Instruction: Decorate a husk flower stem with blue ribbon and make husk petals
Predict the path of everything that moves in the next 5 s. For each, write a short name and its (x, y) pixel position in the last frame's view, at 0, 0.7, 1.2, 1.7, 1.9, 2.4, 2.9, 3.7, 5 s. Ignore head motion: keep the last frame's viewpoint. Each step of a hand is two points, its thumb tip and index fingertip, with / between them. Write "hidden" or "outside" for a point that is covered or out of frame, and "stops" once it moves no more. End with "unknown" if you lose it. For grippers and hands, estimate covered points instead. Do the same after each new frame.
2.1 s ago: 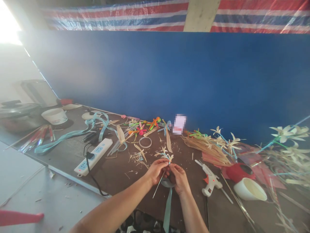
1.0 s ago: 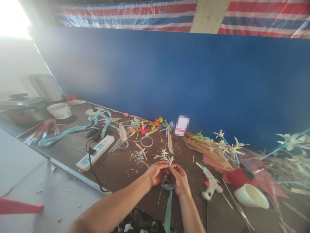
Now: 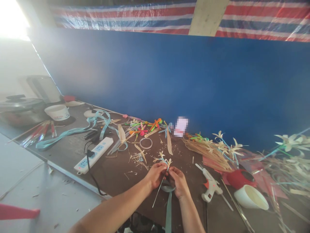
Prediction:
cream husk flower stem: (166, 166) (164, 166) (165, 164) (166, 162) (167, 163) (165, 163) (163, 161) (164, 158) (164, 158)
light blue ribbon strip: (169, 206) (169, 202) (169, 203) (170, 204) (170, 203) (170, 204) (171, 203) (171, 194) (183, 198)
left hand: (167, 166)/(167, 167) (167, 167)/(166, 168) (167, 166)/(167, 167) (168, 165)/(167, 167) (169, 165)/(169, 168) (168, 165)/(167, 166) (166, 162)/(166, 164) (166, 159)/(165, 162) (166, 158)/(164, 161)
right hand: (169, 169)/(170, 172) (168, 170)/(168, 172) (168, 169)/(168, 171) (169, 169)/(169, 172) (169, 169)/(170, 172) (168, 169)/(168, 171) (166, 166)/(165, 170) (168, 163)/(166, 168) (181, 172)/(181, 169)

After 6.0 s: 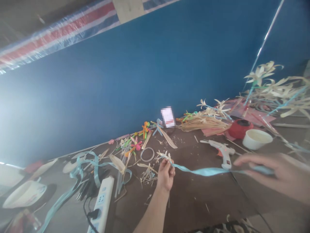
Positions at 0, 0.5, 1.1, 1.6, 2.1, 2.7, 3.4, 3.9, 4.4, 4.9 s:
cream husk flower stem: (169, 161) (171, 163) (173, 163) (173, 163) (172, 164) (173, 164) (178, 165) (177, 166) stops
light blue ribbon strip: (200, 173) (201, 193) (202, 195) (205, 199) (218, 219) (220, 223) (218, 220) (209, 204) stops
left hand: (170, 161)/(169, 162) (174, 163)/(175, 164) (176, 163)/(176, 165) (176, 164)/(176, 166) (175, 164)/(175, 167) (176, 164)/(177, 167) (180, 168)/(182, 168) (183, 174)/(182, 166) (180, 173)/(183, 169) (181, 173)/(181, 171)

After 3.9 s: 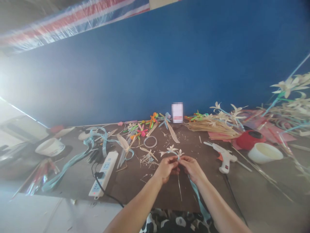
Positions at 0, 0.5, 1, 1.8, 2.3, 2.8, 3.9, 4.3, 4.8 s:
cream husk flower stem: (175, 156) (173, 156) (173, 156) (174, 158) (162, 153) (168, 154) (172, 158) (173, 158) (176, 161)
light blue ribbon strip: (197, 192) (196, 192) (197, 191) (199, 192) (196, 174) (191, 189) (193, 192) (191, 195) (192, 199)
white hot glue gun: (225, 157) (225, 157) (225, 157) (225, 157) (225, 157) (224, 154) (203, 164) (202, 163) (198, 163)
left hand: (179, 163)/(180, 157) (177, 161)/(180, 159) (177, 161)/(178, 161) (177, 163)/(178, 162) (165, 154)/(165, 155) (172, 158)/(171, 157) (178, 161)/(177, 159) (178, 166)/(179, 162) (179, 171)/(180, 169)
right hand: (179, 160)/(179, 162) (177, 161)/(178, 164) (178, 161)/(180, 165) (182, 165)/(181, 167) (205, 176)/(205, 183) (222, 159)/(231, 161) (207, 175)/(207, 169) stops

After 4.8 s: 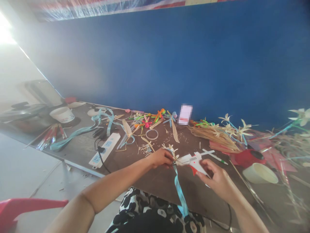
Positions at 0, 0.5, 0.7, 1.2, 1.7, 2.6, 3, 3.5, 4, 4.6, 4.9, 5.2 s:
light blue ribbon strip: (179, 190) (177, 190) (178, 187) (180, 185) (181, 184) (187, 188) (186, 188) stops
white hot glue gun: (194, 162) (202, 162) (224, 160) (224, 163) (222, 162) (224, 165) stops
left hand: (174, 164)/(175, 163) (172, 163)/(174, 162) (171, 161)/(174, 159) (179, 161)/(181, 158) (181, 159)/(181, 156) (179, 160)/(180, 159) stops
right hand: (199, 172)/(199, 167) (207, 172)/(209, 166) (223, 167)/(226, 166) (224, 167)/(230, 170) (218, 165)/(222, 170) (181, 161)/(180, 162) (184, 159)/(180, 161) (182, 159)/(179, 162) (182, 160)/(178, 163) (180, 159)/(177, 162) (182, 157)/(177, 159) (182, 156)/(179, 160)

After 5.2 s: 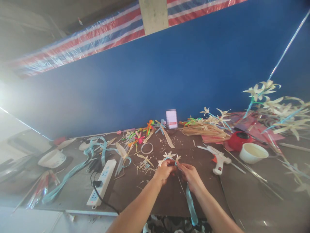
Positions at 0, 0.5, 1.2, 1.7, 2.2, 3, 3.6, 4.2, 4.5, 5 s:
cream husk flower stem: (173, 161) (173, 162) (173, 161) (174, 161) (171, 156) (171, 156) (171, 152) (164, 148) (161, 151) (173, 160)
light blue ribbon strip: (189, 195) (191, 196) (191, 195) (193, 194) (196, 203) (193, 212) (193, 203) (193, 196) (184, 163) (195, 171)
left hand: (177, 168)/(177, 164) (177, 168)/(177, 164) (176, 165)/(176, 162) (177, 164)/(175, 163) (176, 158)/(174, 157) (176, 158)/(175, 159) (173, 157)/(170, 157) (162, 151)/(163, 153) (157, 152)/(159, 151) (171, 164)/(174, 163)
right hand: (178, 163)/(177, 168) (179, 164)/(179, 168) (180, 164)/(179, 167) (180, 164)/(180, 167) (180, 165)/(176, 161) (180, 172)/(173, 161) (180, 182)/(173, 165) (188, 171)/(186, 161) (187, 169)/(184, 153) (175, 167)/(173, 170)

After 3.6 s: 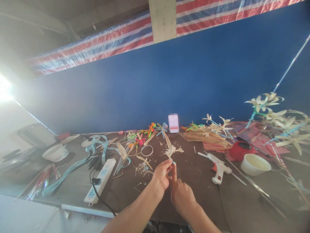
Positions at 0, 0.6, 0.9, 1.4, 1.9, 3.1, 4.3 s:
cream husk flower stem: (171, 156) (164, 151) (161, 154) (172, 164) (172, 165) (172, 170) (170, 170)
light blue ribbon strip: (190, 210) (190, 203) (183, 168) (193, 176) (189, 173) (171, 195) (176, 193)
left hand: (172, 161)/(170, 161) (162, 154)/(162, 155) (157, 154)/(159, 154) (170, 167)/(172, 166) (170, 169)/(174, 168) (170, 175)/(172, 174) (172, 177)/(173, 178)
right hand: (178, 187)/(172, 169) (187, 177)/(185, 166) (185, 174)/(184, 158) (173, 171)/(171, 173) (173, 174)/(171, 177) unknown

